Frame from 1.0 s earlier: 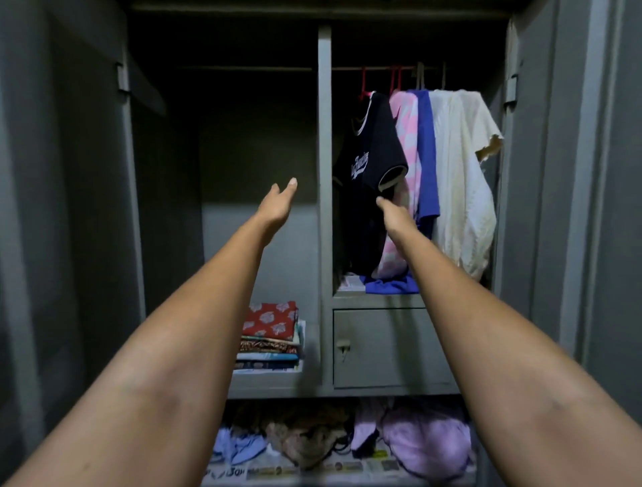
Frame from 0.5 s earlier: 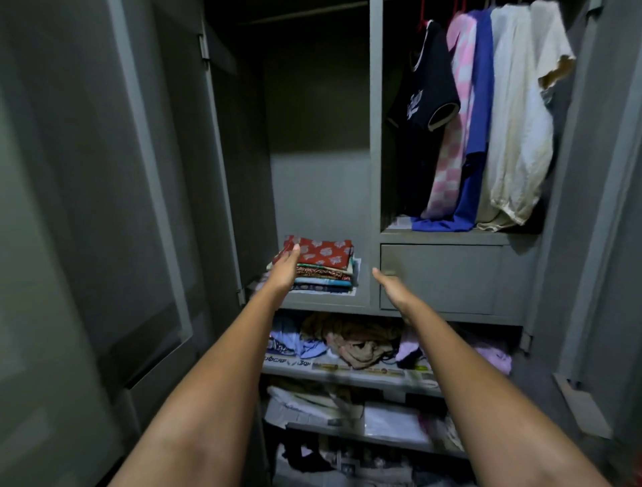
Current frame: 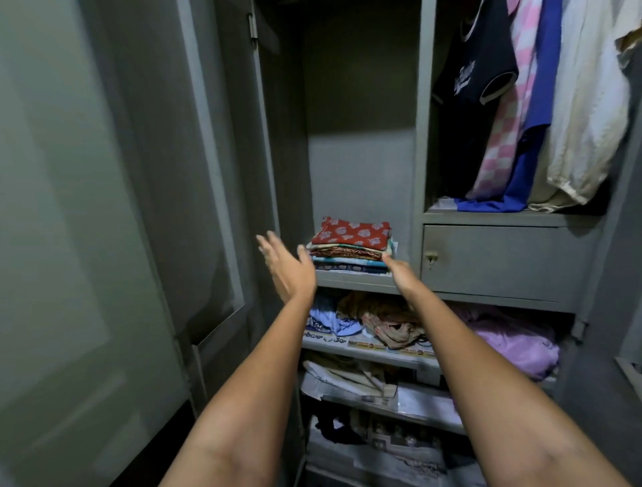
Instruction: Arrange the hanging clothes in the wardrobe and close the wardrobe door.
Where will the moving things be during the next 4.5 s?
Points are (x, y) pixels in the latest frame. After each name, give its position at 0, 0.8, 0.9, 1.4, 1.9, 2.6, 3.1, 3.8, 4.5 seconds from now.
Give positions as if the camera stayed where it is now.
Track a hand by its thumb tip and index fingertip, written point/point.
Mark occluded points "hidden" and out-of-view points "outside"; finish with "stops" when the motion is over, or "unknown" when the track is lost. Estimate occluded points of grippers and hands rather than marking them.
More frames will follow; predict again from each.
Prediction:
blue wardrobe door with mirror: (181, 211) (203, 229) (216, 227) (278, 216) (317, 201) (316, 205) (332, 207) (334, 208) (344, 202)
plain blue metal wardrobe door: (617, 321) (617, 321) (617, 321) (617, 321) (617, 321) outside (564, 226) (514, 216) (510, 215)
left hand: (295, 248)/(264, 237) (217, 285)/(169, 279) (231, 287)/(187, 275) (320, 299)/(305, 253) (374, 287)/(364, 239) (380, 282)/(378, 237) (407, 271)/(399, 228) (408, 238)/(395, 214) (425, 238)/(417, 211)
right hand: (377, 249)/(381, 260) (364, 261)/(382, 265) (377, 262)/(398, 264) (444, 280)/(511, 262) (632, 300)/outside (615, 308)/outside (493, 280)/(534, 248) (450, 273)/(467, 244) (435, 274)/(452, 241)

